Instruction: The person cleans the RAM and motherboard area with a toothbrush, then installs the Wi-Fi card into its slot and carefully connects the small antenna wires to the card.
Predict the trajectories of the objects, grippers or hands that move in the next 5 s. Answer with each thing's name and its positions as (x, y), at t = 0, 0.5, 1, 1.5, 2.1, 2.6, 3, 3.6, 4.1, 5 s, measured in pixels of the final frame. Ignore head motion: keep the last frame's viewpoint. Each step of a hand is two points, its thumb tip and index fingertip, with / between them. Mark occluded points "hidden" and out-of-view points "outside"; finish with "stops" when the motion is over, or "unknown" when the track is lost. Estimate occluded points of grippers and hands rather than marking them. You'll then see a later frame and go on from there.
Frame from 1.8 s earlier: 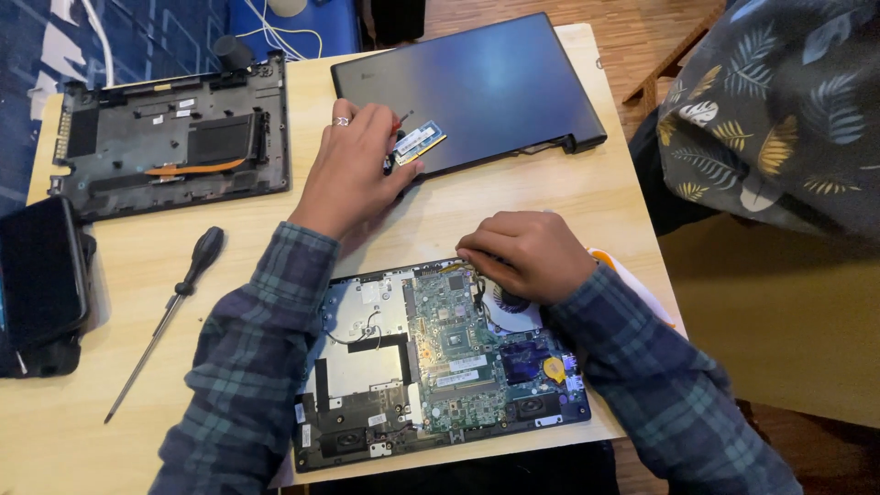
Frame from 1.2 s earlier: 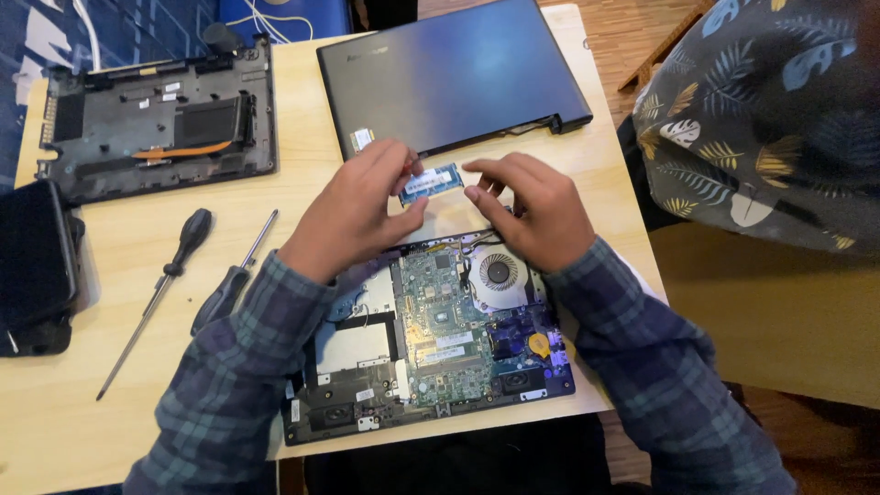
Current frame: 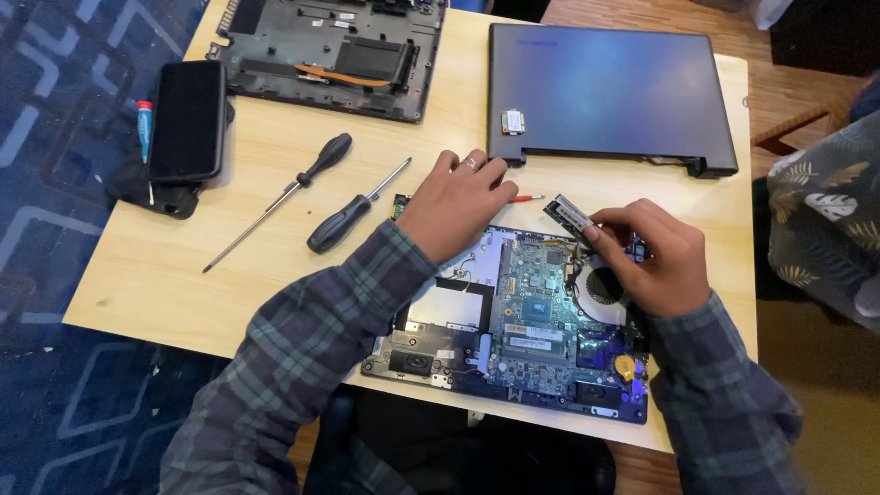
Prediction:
RAM module with white label: (573, 220) (589, 217) (791, 205) (812, 228) (869, 228) (629, 238) (623, 211) (627, 222) (614, 236) (633, 249)
white and orange toothbrush: (723, 303) (723, 303) (723, 303) (723, 303) (714, 289) (533, 153) (535, 218) (540, 241) (545, 258) (499, 181)
left hand: (487, 203)/(502, 195) (238, 279)/(246, 276) (259, 294)/(266, 294) (569, 392)/(573, 370) (709, 313)/(706, 307) (520, 200)/(500, 157) (517, 235)/(516, 218) (529, 251)/(531, 237) (532, 262)/(538, 253) (490, 188)/(493, 180)
right hand: (591, 227)/(594, 219) (608, 224)/(615, 215) (818, 220)/(816, 216) (835, 222)/(821, 225) outside (630, 231)/(627, 236) (620, 240)/(614, 234) (618, 241)/(611, 248) (605, 242)/(602, 264) (641, 244)/(618, 258)

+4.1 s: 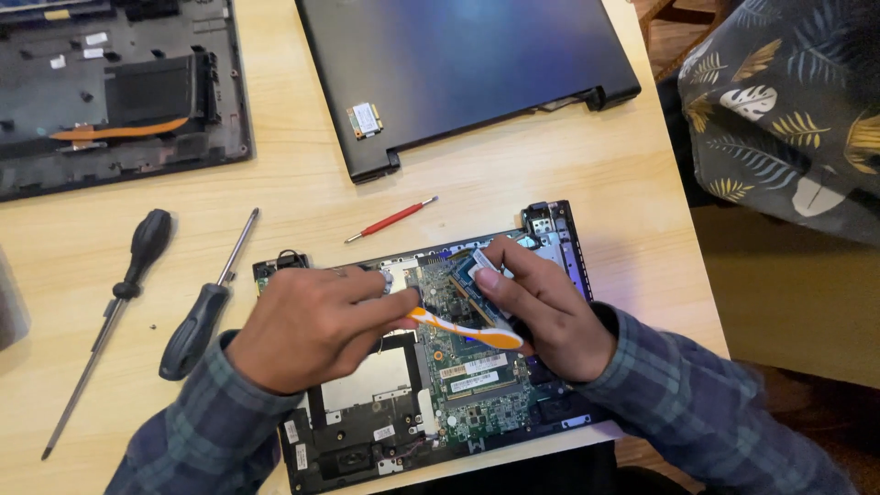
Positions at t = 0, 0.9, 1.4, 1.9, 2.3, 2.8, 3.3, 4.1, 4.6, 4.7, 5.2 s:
RAM module with white label: (478, 283) (509, 282) (502, 248) (505, 250) (510, 255) (506, 255) stops
white and orange toothbrush: (418, 315) (320, 241) (447, 397) (420, 419) (393, 432) (417, 424) (390, 425) (386, 409) (423, 421) (453, 418) (478, 419)
left hand: (409, 318)/(414, 300) (315, 251)/(321, 232) (397, 405)/(451, 386) (365, 432)/(412, 421) (359, 439)/(399, 423) (370, 433)/(416, 418) (349, 421)/(394, 413) (343, 405)/(387, 401) (388, 427)/(421, 412) (390, 428)/(456, 402) (402, 415)/(485, 407)
right hand: (481, 274)/(491, 294) (527, 260)/(508, 278) (511, 253)/(508, 252) (510, 250)/(509, 255) (516, 256)/(513, 263) (511, 258)/(512, 264) (505, 259)/(506, 262) (503, 264)/(507, 266) stops

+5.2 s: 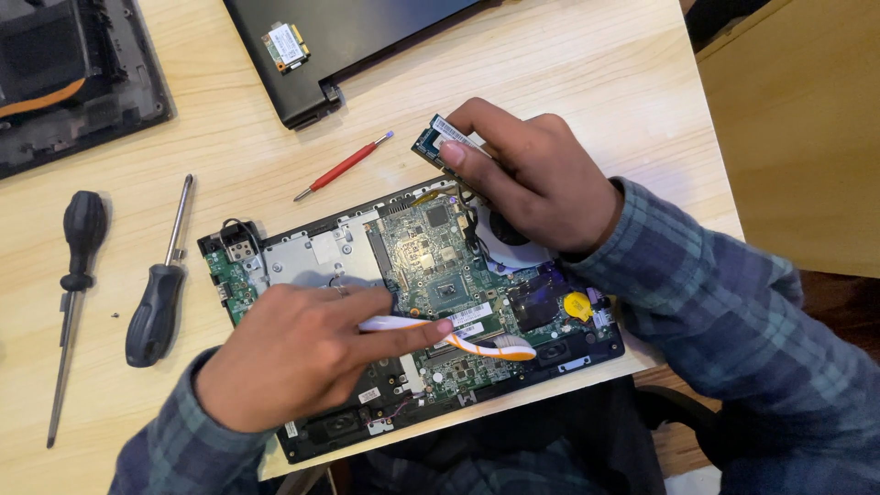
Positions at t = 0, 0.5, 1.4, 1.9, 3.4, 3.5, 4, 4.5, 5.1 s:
RAM module with white label: (445, 146) (441, 141) (470, 129) (468, 119) (468, 118) (469, 116) (465, 115) stops
white and orange toothbrush: (441, 334) (419, 331) (422, 315) (409, 289) (408, 289) (437, 325) (399, 285) (430, 331) (366, 307)
left hand: (364, 338)/(451, 321) (344, 336)/(423, 314) (350, 324)/(428, 302) (343, 307)/(416, 277) (344, 293)/(420, 276) (391, 325)/(454, 312) (332, 285)/(409, 272) (375, 325)/(444, 322) (309, 305)/(381, 294)
right hand: (450, 151)/(453, 154) (446, 149)/(447, 150) (465, 118)/(469, 136) (466, 107)/(470, 125) (466, 107)/(465, 126) (469, 108)/(469, 124) (465, 108)/(469, 125) stops

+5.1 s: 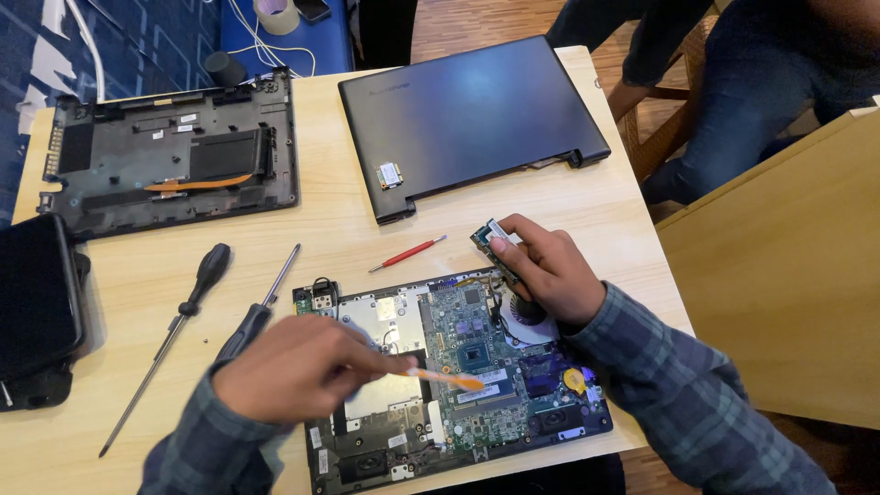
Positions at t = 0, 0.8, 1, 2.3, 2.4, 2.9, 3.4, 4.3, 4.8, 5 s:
RAM module with white label: (494, 245) (493, 244) (494, 242) (483, 244) (485, 242) (480, 242) stops
white and orange toothbrush: (408, 371) (385, 381) (417, 385) (452, 380) (467, 392) (450, 388) (433, 383) (398, 388) (400, 393) (356, 395)
left hand: (367, 363)/(421, 363) (358, 377)/(397, 373) (393, 382)/(430, 376) (413, 387)/(462, 369) (424, 399)/(478, 382) (422, 394)/(461, 378) (413, 386)/(432, 378) (381, 391)/(397, 393) (385, 397)/(396, 396) (343, 400)/(362, 394)
right hand: (496, 244)/(495, 250) (494, 242)/(494, 251) (494, 243)/(497, 249) (484, 249)/(481, 250) (485, 250)/(482, 247) (481, 250)/(479, 248) (477, 251)/(477, 250) stops

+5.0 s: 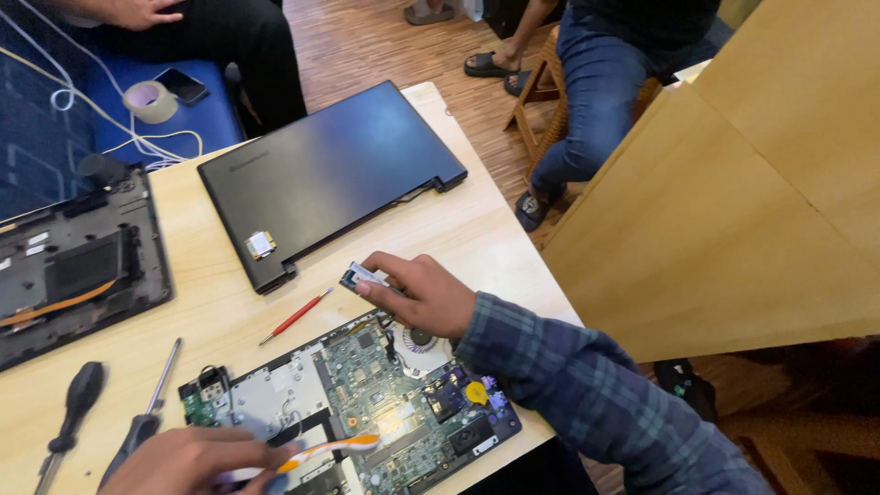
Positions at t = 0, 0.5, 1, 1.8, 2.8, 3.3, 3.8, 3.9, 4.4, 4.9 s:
white and orange toothbrush: (291, 463) (320, 450) (314, 441) (324, 438) (361, 395) (369, 412) (330, 375) (348, 391) (366, 428) (314, 430)
left hand: (278, 473)/(300, 460) (296, 470)/(323, 445) (287, 463)/(316, 446) (296, 451)/(324, 437) (324, 406)/(361, 385) (327, 417)/(371, 398) (298, 387)/(332, 364) (327, 403)/(355, 376) (336, 440)/(375, 412) (268, 434)/(325, 413)
right hand: (360, 287)/(366, 290) (355, 292)/(354, 285) (361, 284)/(365, 277) (359, 271)/(366, 273) (358, 277)/(365, 278) (356, 277)/(362, 277) (355, 274)/(359, 275) (352, 273)/(357, 273) (358, 279)/(364, 277) (361, 276)/(365, 274)

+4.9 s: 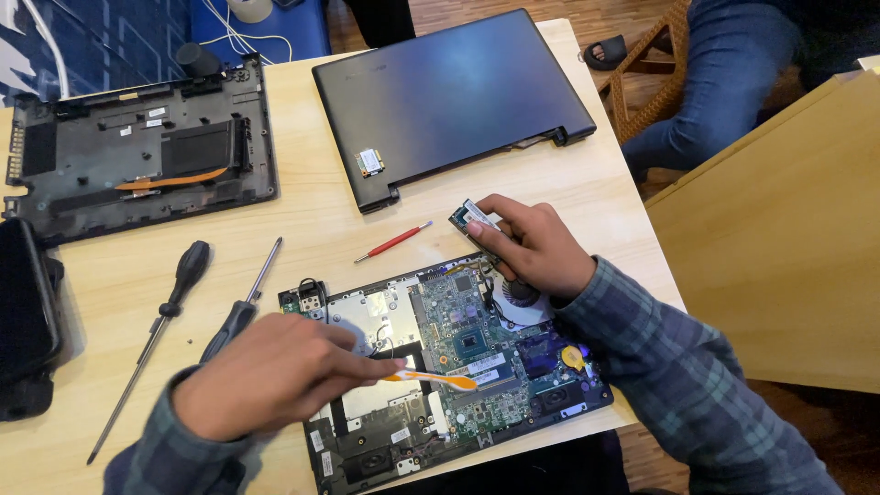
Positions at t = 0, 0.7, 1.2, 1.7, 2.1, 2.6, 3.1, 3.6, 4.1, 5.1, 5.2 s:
white and orange toothbrush: (397, 375) (405, 379) (399, 382) (413, 381) (402, 377) (418, 376) (418, 380) (393, 375) (380, 386) (393, 390) (413, 385)
left hand: (354, 369)/(410, 362) (386, 383)/(415, 373) (381, 389)/(405, 378) (395, 385)/(424, 373) (384, 381)/(409, 371) (398, 381)/(427, 369) (401, 384)/(425, 374) (371, 376)/(401, 366) (359, 391)/(391, 379) (372, 399)/(401, 385) (399, 391)/(419, 378)

